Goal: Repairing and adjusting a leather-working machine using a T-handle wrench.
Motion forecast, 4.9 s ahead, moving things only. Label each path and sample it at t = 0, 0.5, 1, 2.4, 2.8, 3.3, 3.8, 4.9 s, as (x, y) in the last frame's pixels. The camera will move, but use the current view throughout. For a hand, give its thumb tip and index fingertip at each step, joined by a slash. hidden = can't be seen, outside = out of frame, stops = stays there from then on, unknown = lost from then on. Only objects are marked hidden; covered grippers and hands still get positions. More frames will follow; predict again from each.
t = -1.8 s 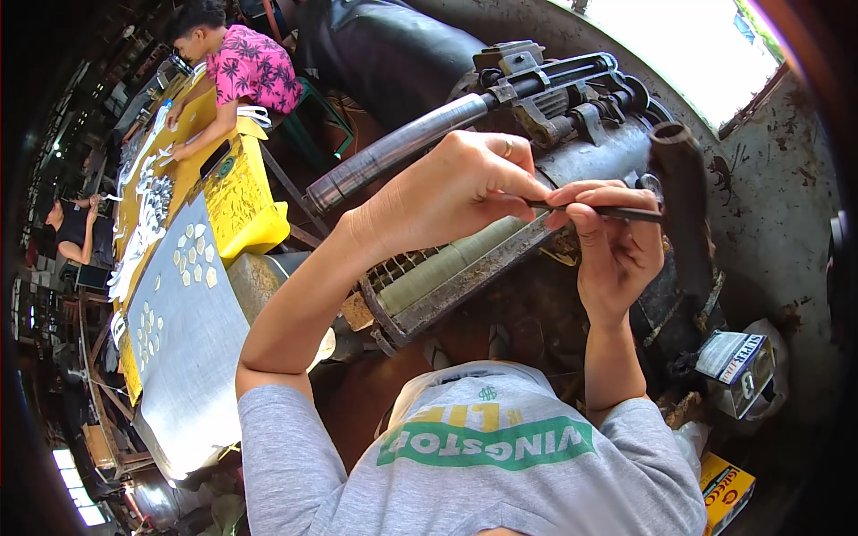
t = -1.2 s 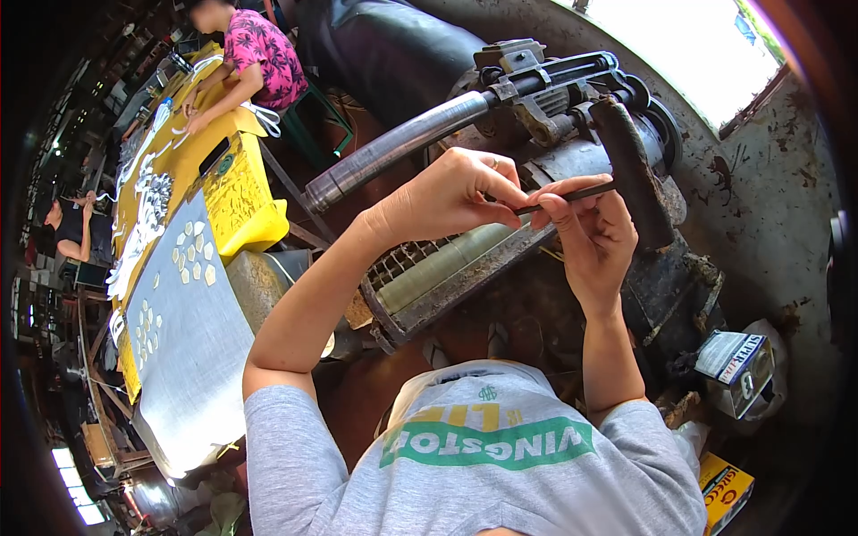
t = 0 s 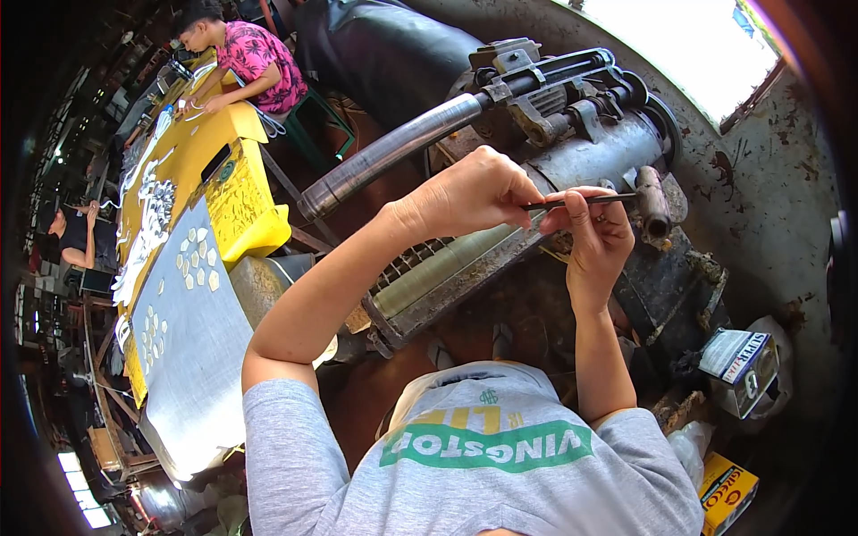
metal T-handle wrench: (617, 198) (619, 196) (614, 208) (667, 315) (666, 279) (663, 266) (679, 260) hidden
left hand: (526, 226)/(545, 204) (525, 219)/(539, 207) (523, 230)/(534, 221) (685, 238)/(681, 237) (714, 198)/(740, 202) (669, 169)/(704, 157) (613, 32)/(579, 43) (223, 343)/(213, 332)
right hand: (571, 198)/(568, 190) (577, 197)/(571, 188) (579, 202)/(569, 192) (671, 295)/(681, 285) (665, 280)/(670, 281) (662, 265)/(664, 267) (682, 261)/(682, 258) (474, 73)/(521, 57)

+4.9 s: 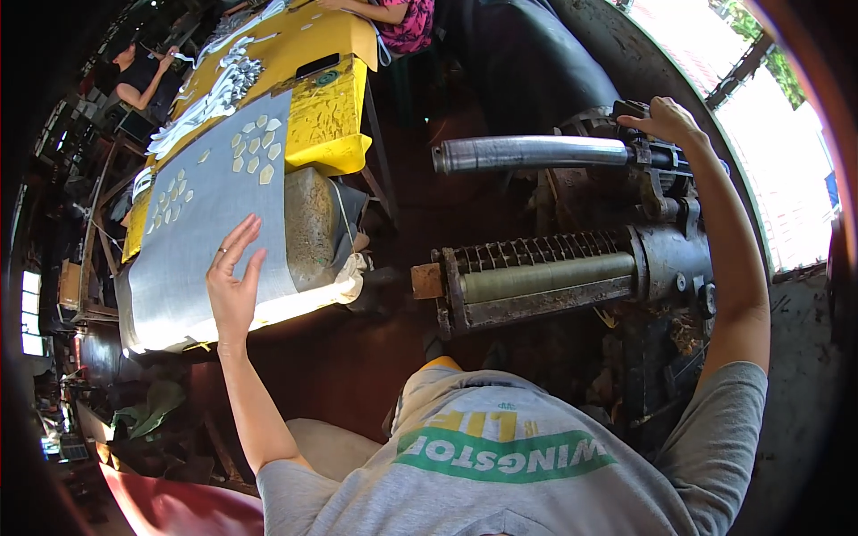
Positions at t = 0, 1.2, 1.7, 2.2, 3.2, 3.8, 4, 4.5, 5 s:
hinged steel roller arm: (543, 151) (552, 149) (586, 205) (587, 262) (567, 272) stops
left hand: (263, 242)/(259, 226) (302, 172)/(312, 173) (405, 148)/(404, 151) (495, 158)/(506, 117) (344, 212)/(338, 217) (357, 272)/(362, 262) (389, 294)/(392, 299) (429, 294)/(439, 295) (406, 304)/(416, 302)
right hand: (620, 121)/(660, 130) (668, 131)/(690, 141) (707, 198)/(727, 191) (693, 261)/(719, 252) (674, 271)/(705, 280) (673, 274)/(705, 277) (677, 295)/(707, 296) (599, 334)/(623, 328) (682, 271)/(699, 279)

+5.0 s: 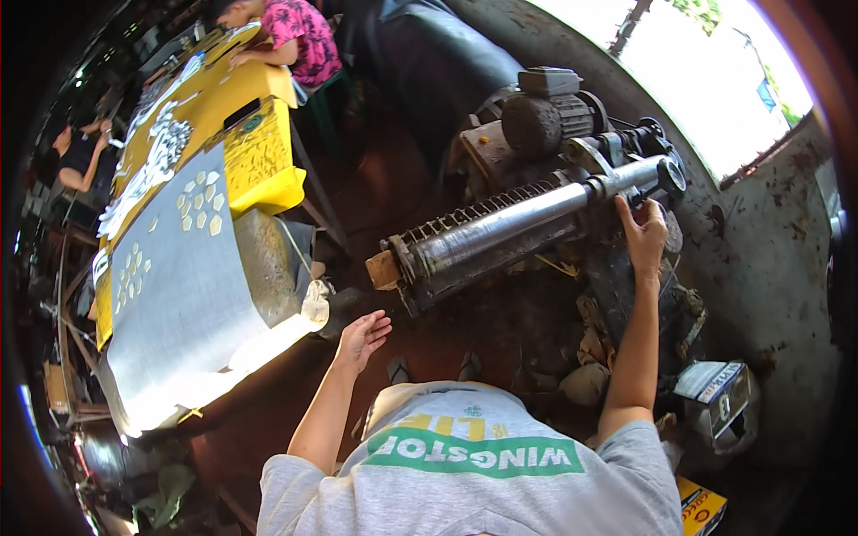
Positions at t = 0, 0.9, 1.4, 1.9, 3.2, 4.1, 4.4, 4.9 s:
hinged steel roller arm: (507, 224) (463, 123) (460, 137) (459, 125) stops
left hand: (375, 315)/(384, 312) (349, 333)/(369, 347) (360, 314)/(367, 315) (307, 250)/(317, 241) (233, 271)/(265, 240) (421, 290)/(428, 295) (491, 297)/(499, 319) (605, 313)/(618, 339)
right hand: (619, 201)/(639, 203) (556, 78)/(585, 81) (548, 89)/(575, 90) (562, 84)/(582, 68) (540, 68)/(549, 77) (675, 297)/(683, 285) (509, 309)/(504, 305) (601, 330)/(599, 321)

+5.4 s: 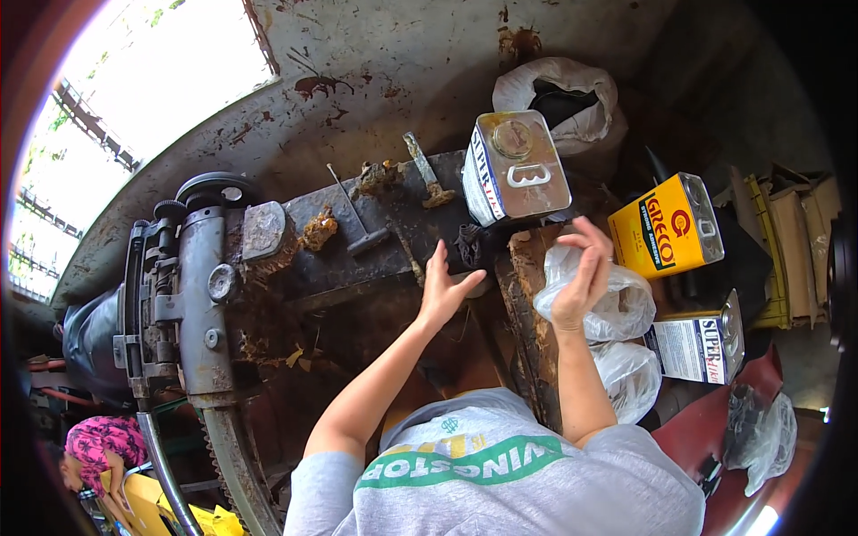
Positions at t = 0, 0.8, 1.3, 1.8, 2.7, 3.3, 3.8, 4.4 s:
hinged steel roller arm: (164, 469) (164, 469) (164, 469) (164, 469) (164, 469) (177, 455) (178, 465) (182, 458)
dark crumpled rag: (473, 245) (446, 257) (298, 359) outside outside outside outside (193, 524)
left hand: (475, 267)/(443, 246) (432, 260)/(420, 260) (291, 381)/(286, 350) outside outside outside outside (218, 517)/(167, 514)
right hand: (584, 249)/(571, 227) (505, 194)/(585, 154) (320, 298)/(278, 303) outside/(171, 530) outside (180, 432)/(155, 437) (191, 451)/(165, 456) (191, 446)/(181, 441)

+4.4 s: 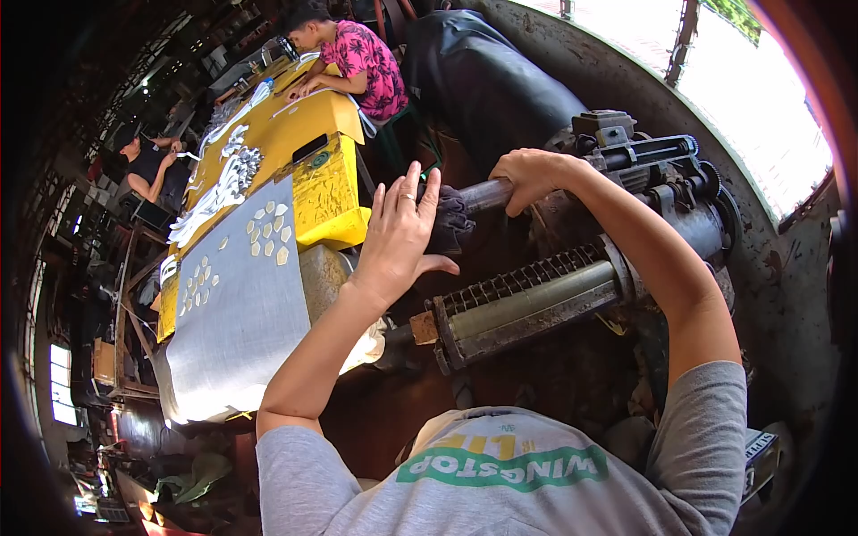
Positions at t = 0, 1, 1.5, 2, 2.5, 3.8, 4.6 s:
dark crumpled rag: (446, 221) (446, 217) (449, 220) (416, 205) (425, 211) (447, 224) (432, 221)
left hand: (452, 253)/(441, 176) (423, 221)/(430, 205) (418, 223)/(434, 184) (423, 240)/(416, 213) (430, 233)/(424, 208) (424, 226)/(432, 188) (433, 233)/(427, 197)
right hand: (517, 213)/(507, 194) (515, 212)/(504, 196) (521, 212)/(521, 205) (499, 206)/(488, 194) (502, 205)/(494, 193) (524, 210)/(522, 205) (527, 210)/(527, 206)

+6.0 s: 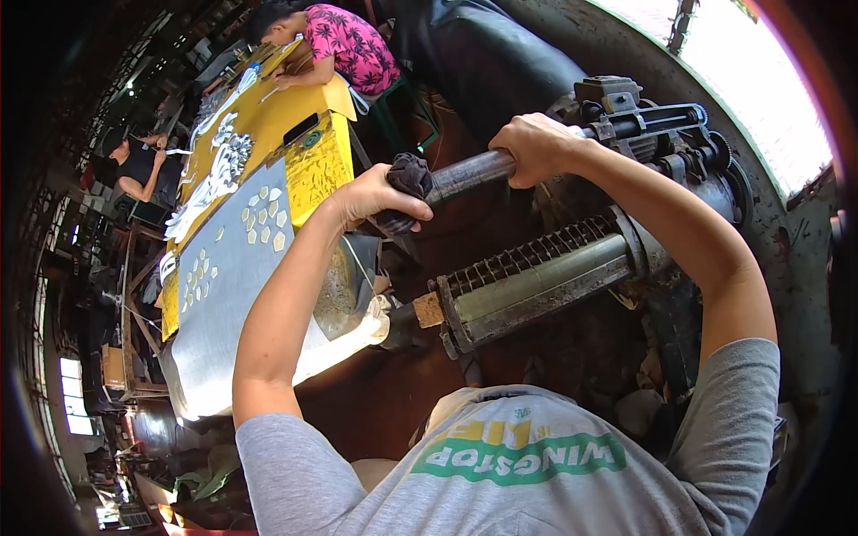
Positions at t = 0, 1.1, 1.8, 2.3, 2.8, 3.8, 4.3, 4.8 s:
dark crumpled rag: (406, 188) (384, 230) (383, 144) (692, 194) (719, 410) (712, 400) (716, 395) hidden
left hand: (424, 219)/(423, 205) (394, 213)/(407, 208) (321, 135)/(372, 114) (668, 200)/(649, 148) (598, 146)/(579, 77) (363, 110)/(371, 143) (356, 155)/(360, 148) (448, 203)/(413, 142)
right hand: (520, 173)/(509, 162) (531, 179)/(526, 169) (498, 205)/(491, 84) (694, 257)/(752, 212) (707, 406)/(732, 429) (695, 401)/(730, 415) (714, 399)/(739, 413) (555, 218)/(550, 148)

